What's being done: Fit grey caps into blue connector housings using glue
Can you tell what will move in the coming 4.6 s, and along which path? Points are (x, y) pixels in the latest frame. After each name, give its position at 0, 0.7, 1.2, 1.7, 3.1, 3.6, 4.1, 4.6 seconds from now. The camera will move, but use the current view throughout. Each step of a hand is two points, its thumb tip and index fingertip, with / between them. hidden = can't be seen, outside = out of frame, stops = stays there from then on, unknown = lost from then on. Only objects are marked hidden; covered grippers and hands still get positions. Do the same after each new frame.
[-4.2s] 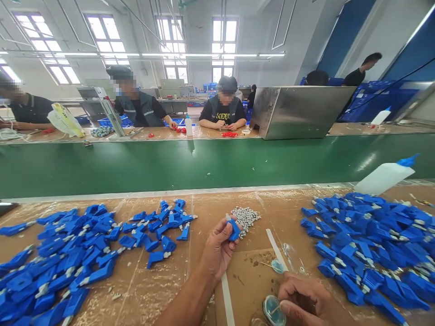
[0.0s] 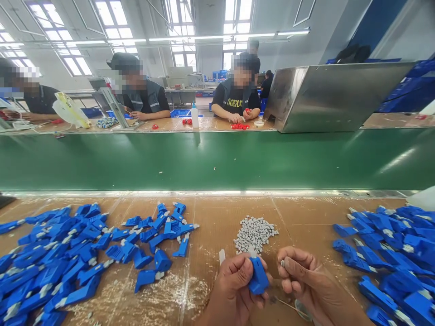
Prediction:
blue connector housing: (257, 275) (262, 280) (260, 280) (269, 295) (266, 313) (260, 291) (260, 287) (266, 295)
thin wooden glue stick: hidden hidden hidden hidden hidden outside outside (284, 286)
small grey cap: (283, 263) (270, 273) (266, 274) (278, 289) hidden hidden hidden hidden
left hand: (251, 260)/(264, 268) (259, 270)/(271, 288) (260, 270)/(268, 291) (269, 284)/(287, 308) (272, 277)/(276, 305) (269, 279)/(267, 285) (267, 277)/(265, 281) (269, 279)/(270, 294)
right hand: (281, 259)/(279, 263) (272, 272)/(270, 284) (266, 272)/(265, 284) (279, 288)/(262, 272) (294, 306)/(257, 291) outside outside (299, 284)/(287, 286)

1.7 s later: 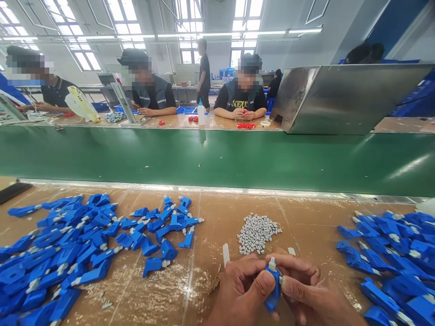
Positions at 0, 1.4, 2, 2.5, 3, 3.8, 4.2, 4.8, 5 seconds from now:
blue connector housing: (273, 286) (268, 303) (263, 283) (263, 279) (269, 287) (270, 288) (268, 285) (233, 243) (234, 246)
thin wooden glue stick: hidden hidden outside outside (287, 279) (282, 277) (307, 324) hidden hidden
left hand: (273, 274)/(289, 299) (276, 269)/(278, 296) (273, 271)/(269, 278) (271, 269)/(267, 275) (273, 271)/(271, 287) (272, 271)/(272, 290) (270, 267)/(272, 283) (233, 233)/(238, 237) (232, 235)/(239, 240)
right hand: (283, 280)/(266, 265) (296, 297)/(261, 281) outside outside (302, 277)/(290, 279) (291, 280)/(282, 283) (316, 313)/(310, 324) (272, 251)/(267, 259) (263, 247)/(262, 260)

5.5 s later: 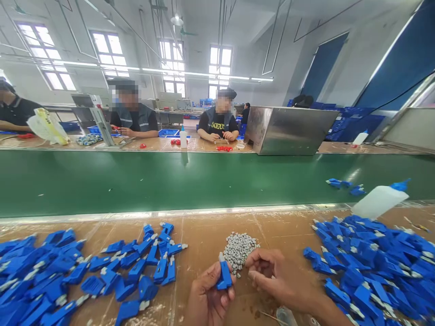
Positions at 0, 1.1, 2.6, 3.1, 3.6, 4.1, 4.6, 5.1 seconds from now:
blue connector housing: (224, 274) (248, 299) (250, 303) (256, 319) (178, 318) (96, 317) stops
blue connector housing: hidden hidden hidden hidden hidden (303, 251) (254, 290) (241, 290)
small grey cap: hidden (250, 287) (253, 292) (258, 308) hidden hidden hidden hidden
left hand: (224, 265)/(228, 268) (243, 285)/(256, 296) (247, 289)/(257, 304) (254, 301)/outside (150, 241)/(135, 235) (288, 317)/(278, 282) (261, 291)/(260, 295) (247, 285)/(244, 290)
right hand: (251, 271)/(248, 276) (251, 283)/(251, 297) (254, 290)/(257, 291) (256, 305)/(244, 300) (314, 252)/(309, 244) (299, 244)/(299, 242) outside outside

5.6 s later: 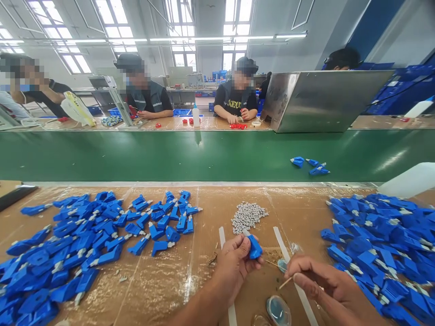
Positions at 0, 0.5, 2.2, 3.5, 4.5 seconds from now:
blue connector housing: (254, 246) (261, 253) (255, 251) (248, 243) (253, 249)
thin wooden glue stick: (285, 283) (268, 243) hidden hidden hidden
small grey cap: hidden hidden hidden (261, 231) (257, 239)
left hand: (254, 238)/(257, 244) (257, 242)/(264, 251) (253, 239)/(264, 244) (241, 232)/(254, 236) (248, 240)/(256, 246)
right hand: (293, 269)/(290, 286) (277, 242)/(270, 246) (291, 264)/(282, 266) (259, 226)/(263, 239) (256, 235)/(257, 250)

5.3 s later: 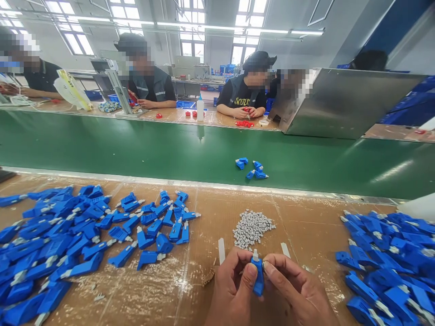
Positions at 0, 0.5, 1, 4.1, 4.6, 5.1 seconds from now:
bunch of blue connector housings: (251, 168) (251, 168) (251, 168) (214, 168) (279, 180) hidden
left hand: (256, 264)/(260, 269) (256, 267)/(260, 272) (257, 272)/(265, 277) (215, 170)/(214, 169) (288, 168)/(279, 183) unknown

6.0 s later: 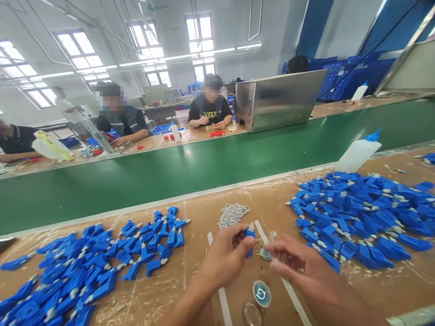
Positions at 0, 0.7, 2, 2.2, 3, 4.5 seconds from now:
blue connector housing: (249, 241) (227, 240) (231, 240) (237, 243) (238, 246) (231, 241)
thin wooden glue stick: hidden (260, 289) hidden (258, 243) (242, 235) (262, 282)
left hand: (258, 237)/(256, 242) (232, 229)/(234, 233) (227, 231)/(236, 235) (233, 233)/(241, 242) (233, 235)/(243, 247) (230, 234)/(238, 238)
right hand: (268, 261)/(262, 254) (257, 286)/(260, 297) unknown

